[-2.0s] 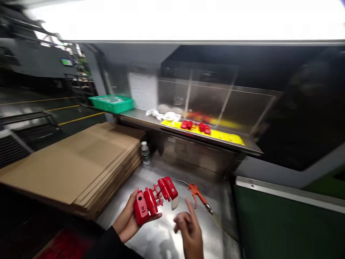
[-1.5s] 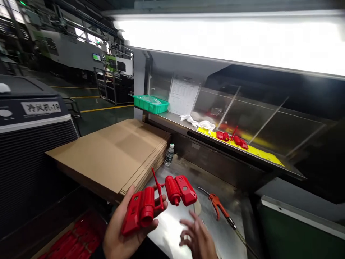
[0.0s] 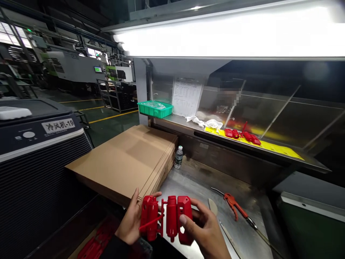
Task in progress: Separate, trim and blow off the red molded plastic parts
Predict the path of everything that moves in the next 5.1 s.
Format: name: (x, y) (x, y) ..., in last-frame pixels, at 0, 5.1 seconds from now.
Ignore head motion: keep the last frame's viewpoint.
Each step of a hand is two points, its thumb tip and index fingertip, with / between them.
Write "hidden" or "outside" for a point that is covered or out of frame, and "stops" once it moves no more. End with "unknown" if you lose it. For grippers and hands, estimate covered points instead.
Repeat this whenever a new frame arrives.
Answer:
red molded plastic housing half: (150, 217) (237, 211)
left hand: (144, 191)/(161, 191) (233, 183)/(228, 184)

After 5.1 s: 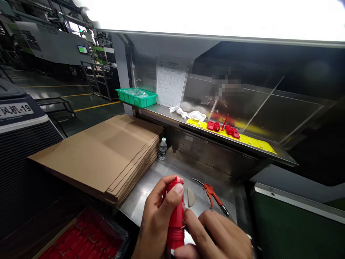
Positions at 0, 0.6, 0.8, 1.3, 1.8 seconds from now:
red molded plastic housing half: (175, 214) (176, 208) (173, 209) (159, 202) (161, 210)
left hand: (181, 183)/(182, 182) (179, 179)/(182, 178) (179, 182)/(185, 182) (165, 201)/(163, 197) (182, 219)/(177, 210)

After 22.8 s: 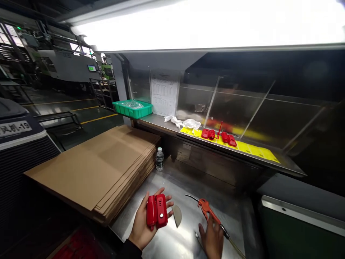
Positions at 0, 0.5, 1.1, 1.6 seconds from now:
red molded plastic housing half: (156, 211) (167, 203) (170, 190) (156, 184)
red molded plastic housing half: (157, 210) (168, 202) (171, 189) (157, 183)
orange air blow gun: (207, 210) (209, 210) (206, 206) (201, 203)
left hand: (154, 194)/(163, 188) (165, 189)/(169, 185) (167, 179)/(170, 175) (147, 175)/(155, 170)
right hand: (200, 223)/(207, 215) (212, 225)/(216, 216) (210, 223)/(214, 207) (204, 220)/(209, 205)

